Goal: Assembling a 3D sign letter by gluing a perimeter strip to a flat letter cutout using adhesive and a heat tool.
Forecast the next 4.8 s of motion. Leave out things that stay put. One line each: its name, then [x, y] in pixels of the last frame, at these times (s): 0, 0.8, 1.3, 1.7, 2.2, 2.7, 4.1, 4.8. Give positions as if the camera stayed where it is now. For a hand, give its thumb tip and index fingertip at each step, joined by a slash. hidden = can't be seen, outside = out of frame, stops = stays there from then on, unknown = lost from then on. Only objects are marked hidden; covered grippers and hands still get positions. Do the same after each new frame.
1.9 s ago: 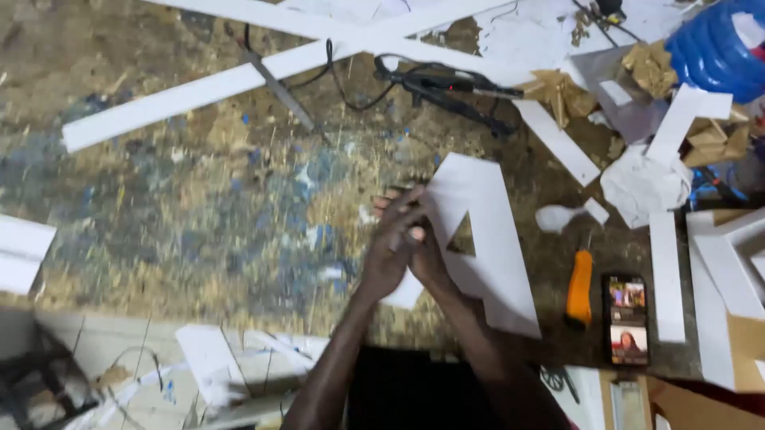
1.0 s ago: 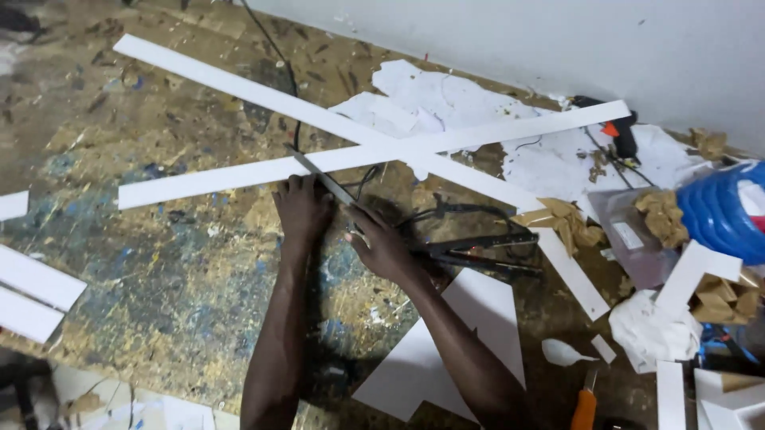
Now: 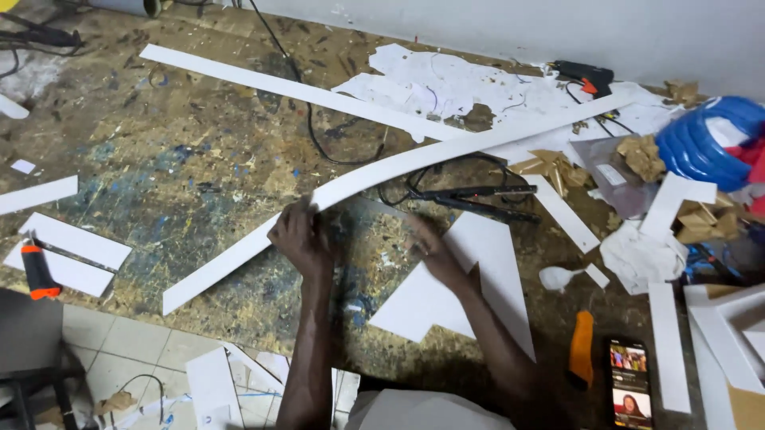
long white plastic strip: [400, 164] [434, 312] [478, 413] [496, 393] [493, 375] [571, 389] [411, 346] [401, 354]
left hand: [321, 212]/[318, 208] [343, 275]/[336, 269] [333, 289]/[327, 267] [365, 299]/[379, 278] [418, 326]/[432, 301] [457, 362]/[460, 328] [453, 367]/[449, 338] [456, 386]/[457, 380]
right hand: [402, 243]/[403, 217] [555, 256]/[526, 229] [511, 346]/[533, 318] [483, 347]/[486, 310] [512, 354]/[498, 319] [530, 365]/[506, 326] outside outside

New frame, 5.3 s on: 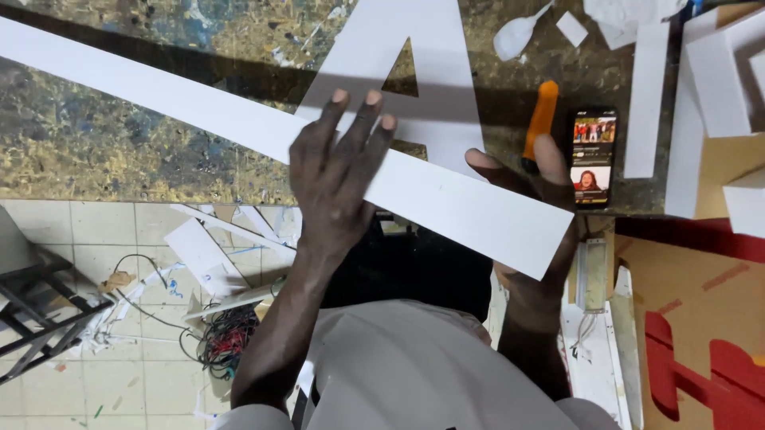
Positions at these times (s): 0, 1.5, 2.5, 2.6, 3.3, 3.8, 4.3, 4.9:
long white plastic strip: [203, 106] [218, 90] [230, 112] [243, 107] [222, 110] [205, 100] [211, 101] [257, 120]
small white glue bottle: [515, 37] [515, 37] [510, 87] [506, 141] [469, 142] [412, 201] [413, 209] [472, 224]
left hand: [355, 142]/[382, 119] [333, 102]/[342, 81] [421, 175]/[444, 153] [430, 175]/[448, 154] [404, 169]/[421, 158] [378, 148]/[386, 137] [408, 166]/[426, 156] [419, 185]/[426, 183]
right hand: [536, 207]/[543, 142] [469, 177]/[441, 145] [492, 101]/[497, 77] [490, 145]/[500, 149] [457, 147]/[458, 128] [404, 207]/[404, 185] [423, 213]/[416, 196] [460, 225]/[464, 208]

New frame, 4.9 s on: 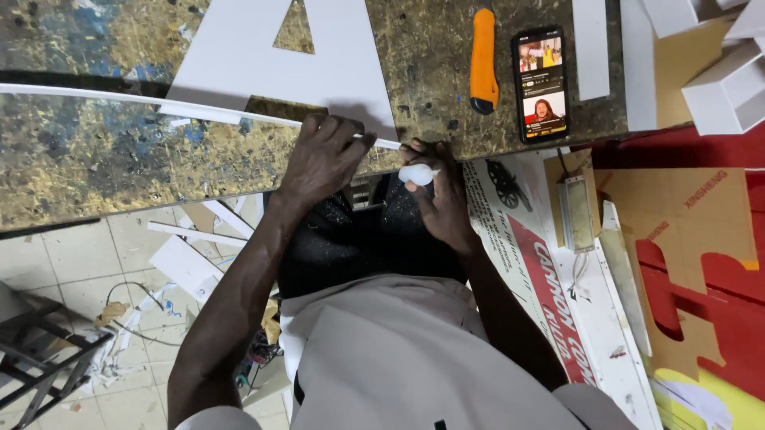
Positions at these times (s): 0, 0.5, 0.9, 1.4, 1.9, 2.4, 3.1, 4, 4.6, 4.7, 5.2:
long white plastic strip: [155, 102] [160, 110] [180, 111] [179, 113] [200, 113] [206, 114] [208, 114] [251, 103] [250, 97] stops
small white glue bottle: [417, 174] [419, 177] [422, 174] [423, 173] [421, 171] [423, 171] [453, 147] [442, 100] [443, 106] [443, 104] [438, 110]
right hand: [404, 178]/[408, 159] [406, 176]/[411, 161] [408, 177]/[413, 160] [408, 175]/[413, 161] [407, 173]/[412, 157] [415, 175]/[411, 155] [445, 160]/[459, 125] [436, 106]/[444, 110] [436, 114]/[444, 113] [437, 114]/[441, 112] [434, 120]/[437, 116]

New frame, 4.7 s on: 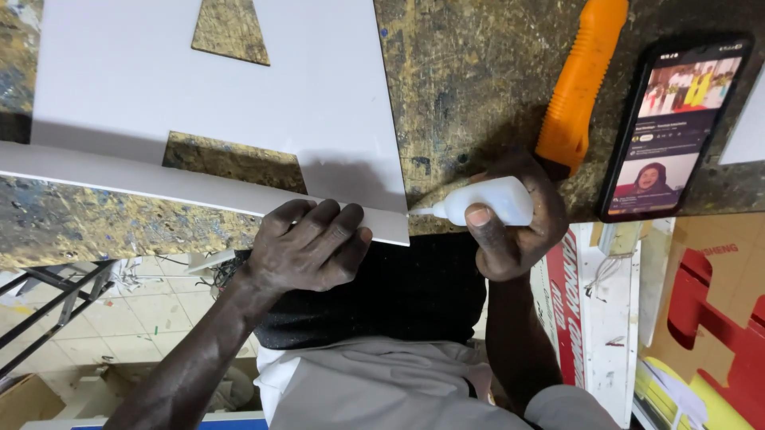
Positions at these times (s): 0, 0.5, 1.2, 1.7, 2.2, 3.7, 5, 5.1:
long white plastic strip: [155, 182] [153, 180] [140, 179] [119, 196] [44, 148] [17, 198] outside outside
small white glue bottle: [486, 203] [476, 208] [445, 211] [495, 167] [446, 133] stops
left hand: [360, 235]/[367, 239] [363, 234]/[367, 241] [367, 234]/[367, 240] [363, 246]/[365, 230] [365, 209]/[369, 187] [372, 237]/[354, 237] [299, 210]/[303, 204] [300, 208]/[300, 202]
right hand: [474, 210]/[481, 187] [467, 218]/[474, 192] [427, 229]/[447, 199] [468, 199]/[504, 145] [410, 157]/[497, 104] [413, 239]/[411, 222] stops

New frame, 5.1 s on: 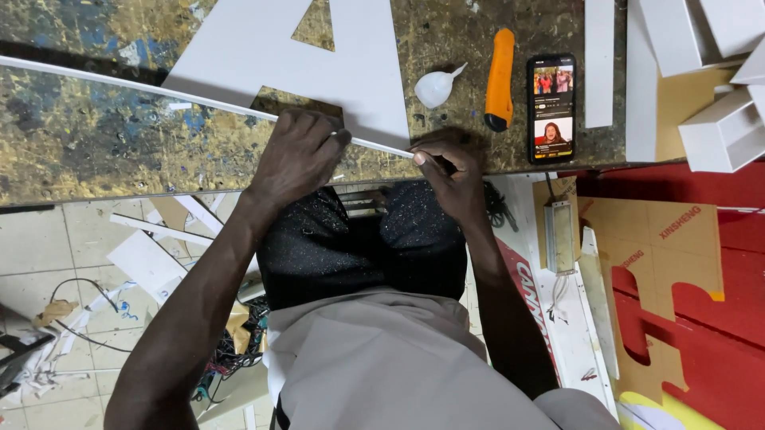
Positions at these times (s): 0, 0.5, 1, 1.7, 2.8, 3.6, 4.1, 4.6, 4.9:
long white plastic strip: [161, 92] [156, 89] [162, 90] [182, 96] [209, 85] [209, 87] [210, 87] [209, 82] [194, 82]
small white glue bottle: [435, 88] [435, 88] [435, 88] [439, 82] [415, 106] [405, 106] [429, 117] [448, 135] [465, 120]
left hand: [340, 145]/[342, 137] [347, 146]/[342, 143] [349, 147]/[340, 149] [338, 153]/[345, 149] stops
right hand: [421, 152]/[416, 148] [420, 151]/[415, 148] [419, 151]/[414, 148] [447, 93]/[453, 61] [403, 102]/[411, 98] [389, 103]/[401, 93] [419, 122]/[425, 108] [443, 132]/[448, 127] [457, 129]/[477, 117]

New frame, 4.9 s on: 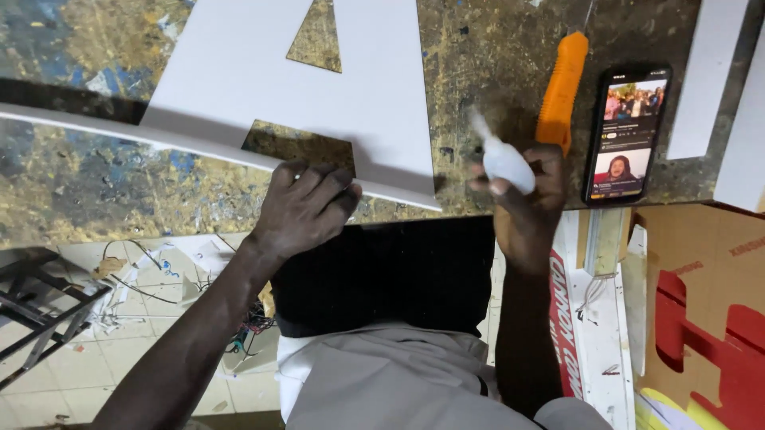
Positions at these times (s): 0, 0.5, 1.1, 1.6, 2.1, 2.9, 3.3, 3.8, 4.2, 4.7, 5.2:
long white plastic strip: [167, 140] [125, 143] [127, 144] [114, 146] [129, 149] [135, 147] [121, 146] [77, 145] [63, 157] [96, 167] [78, 168]
small white glue bottle: [507, 165] [504, 144] [496, 124] [497, 130] [509, 145] [510, 117] [510, 117] [550, 86] [555, 100] stops
orange utility knife: [562, 93] [562, 93] [562, 93] [562, 93] [562, 93] [588, 39] outside stops
white letter A cutout: [310, 69] [310, 69] [310, 69] [310, 69] [310, 69] [310, 69] [310, 69] [310, 69] [310, 69] [346, 45] [344, 46]
left hand: [351, 207]/[357, 197] [353, 192]/[348, 195] [354, 188]/[348, 184] [360, 188]/[350, 183] [360, 189]/[351, 183] [362, 191]/[351, 183] [365, 193]/[351, 187] [364, 193]/[354, 186] [364, 196]/[358, 189] [404, 178]/[401, 172] [396, 179]/[397, 170]
right hand: [494, 181]/[523, 158] [487, 146]/[511, 123] [474, 136]/[525, 97] [485, 156]/[526, 118] [496, 155]/[528, 122] [535, 141]/[544, 119] [502, 156]/[556, 114] [532, 114]/[578, 80] [447, 207]/[439, 194] [485, 188]/[472, 185] [479, 187]/[471, 179]

